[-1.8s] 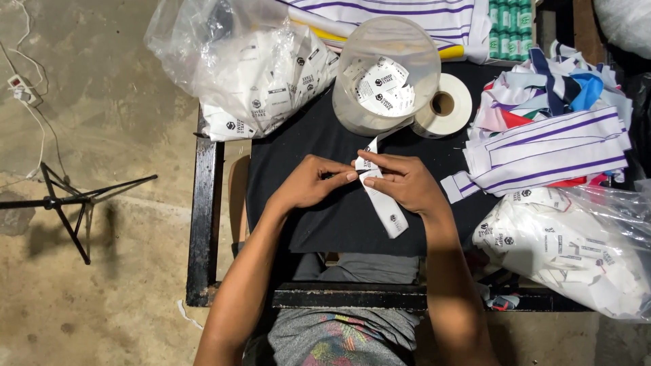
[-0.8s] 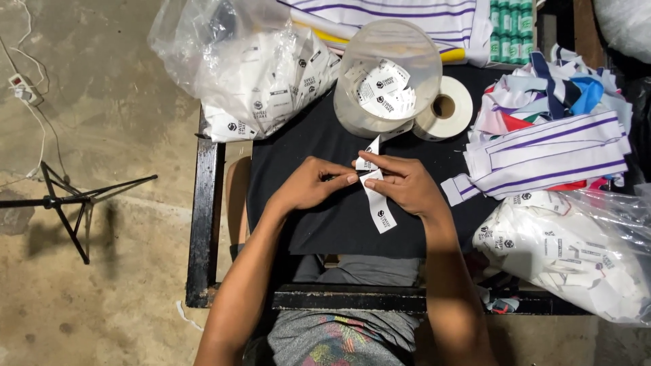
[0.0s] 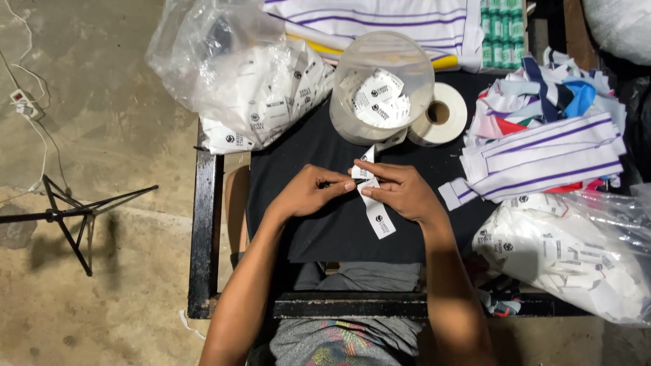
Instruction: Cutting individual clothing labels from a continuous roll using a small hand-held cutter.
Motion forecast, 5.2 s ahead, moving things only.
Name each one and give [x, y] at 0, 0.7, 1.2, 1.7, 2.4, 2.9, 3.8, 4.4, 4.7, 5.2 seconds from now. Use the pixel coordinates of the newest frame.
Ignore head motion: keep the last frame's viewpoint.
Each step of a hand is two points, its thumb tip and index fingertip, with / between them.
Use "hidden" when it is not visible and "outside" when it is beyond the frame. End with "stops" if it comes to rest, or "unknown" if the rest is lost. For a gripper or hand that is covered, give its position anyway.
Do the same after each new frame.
white printed clothing label: [376, 211] [375, 213] [365, 210] [357, 201] [349, 196] [352, 203] [331, 188] [327, 181] stops
red and green thread snips: [354, 181] [350, 184] [331, 180] [330, 176] [410, 181] [381, 174] [374, 179] [363, 176] stops
left hand: [350, 187]/[360, 183] [351, 191]/[361, 187] [347, 185]/[348, 184] [350, 175]/[349, 175] [340, 187]/[339, 188] [348, 181]/[349, 176] [349, 183]/[354, 180] [344, 170]/[349, 172] [343, 171]/[349, 170] [343, 169]/[347, 165]
right hand: [367, 194]/[361, 165] [363, 195]/[355, 164] [354, 191]/[362, 140] [358, 178]/[359, 152] [412, 147]/[418, 154] [358, 177]/[358, 175] [356, 176]/[353, 177] [363, 174]/[350, 161] stops

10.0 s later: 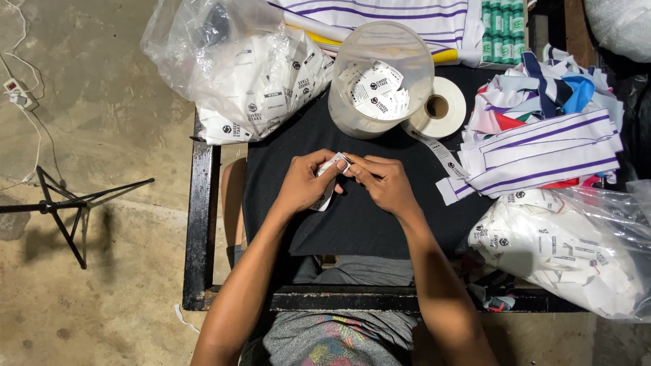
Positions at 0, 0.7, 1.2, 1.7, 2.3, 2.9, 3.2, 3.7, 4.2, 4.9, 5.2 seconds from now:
white printed clothing label: [329, 179] [327, 180] [328, 179] [327, 181] [328, 181] [319, 174] [325, 160] [348, 123] [393, 83] hidden hidden
red and green thread snips: [354, 166] [354, 167] [351, 165] [351, 166] [350, 165] [365, 161] stops
left hand: [346, 165]/[351, 168] [345, 166]/[349, 171] [345, 167]/[348, 173] [346, 168]/[350, 173] [345, 169]/[350, 174] [328, 148]/[335, 148] [324, 140]/[333, 140] [366, 96]/[378, 90] [383, 71]/[397, 70] [373, 93]/[379, 92] [381, 79]/[393, 80]
right hand: [352, 167]/[342, 153] [350, 167]/[340, 153] [349, 167]/[339, 153] [348, 167]/[338, 153] [350, 166]/[338, 153] [355, 160]/[350, 146] [356, 160]/[351, 149] [356, 159]/[350, 151] [356, 161]/[350, 152] [356, 160]/[350, 155] [355, 161]/[355, 170]

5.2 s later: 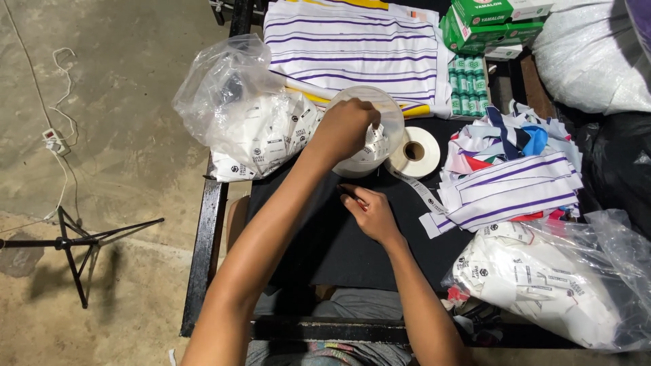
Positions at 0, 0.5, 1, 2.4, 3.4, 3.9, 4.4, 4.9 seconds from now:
red and green thread snips: [351, 194] [388, 189] [420, 185] [361, 208] [398, 193] [416, 185] [395, 195] [358, 211]
roll of white label tape: [414, 151] [414, 151] [412, 153] [406, 158] [410, 166] [419, 155] stops
left hand: [362, 128]/[371, 128] [304, 172]/[319, 173] [313, 190]/[326, 192] [334, 196]/[345, 190] [335, 203]/[342, 201] [329, 212]/[337, 214] [333, 208]/[337, 198] [331, 202]/[335, 181]
right hand: [341, 195]/[341, 203] [347, 194]/[346, 200] [411, 176]/[416, 178] [345, 213]/[360, 220] [355, 205]/[352, 214] [406, 180]/[398, 182] [376, 187]/[370, 191] [343, 215]/[340, 218]

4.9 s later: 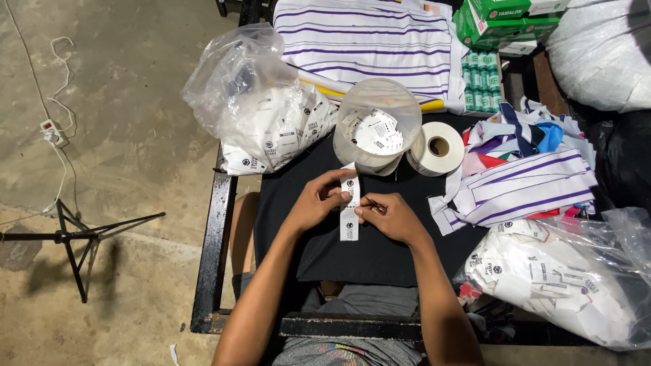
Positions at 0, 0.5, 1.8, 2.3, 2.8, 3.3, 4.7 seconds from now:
red and green thread snips: [374, 206] [392, 197] [375, 203] [375, 203] [374, 193] [370, 204] [369, 205]
left hand: [344, 197]/[349, 176] [347, 186]/[355, 167] [350, 202]/[352, 178] [351, 202]/[354, 185] [349, 204]/[352, 186] [350, 206]/[354, 191] [357, 209]/[365, 194]
right hand: [358, 210]/[355, 214] [365, 197]/[362, 198] [353, 205]/[357, 214] [355, 208]/[360, 217] [372, 198]/[365, 204] [372, 199]/[374, 221] [371, 205]/[360, 200]

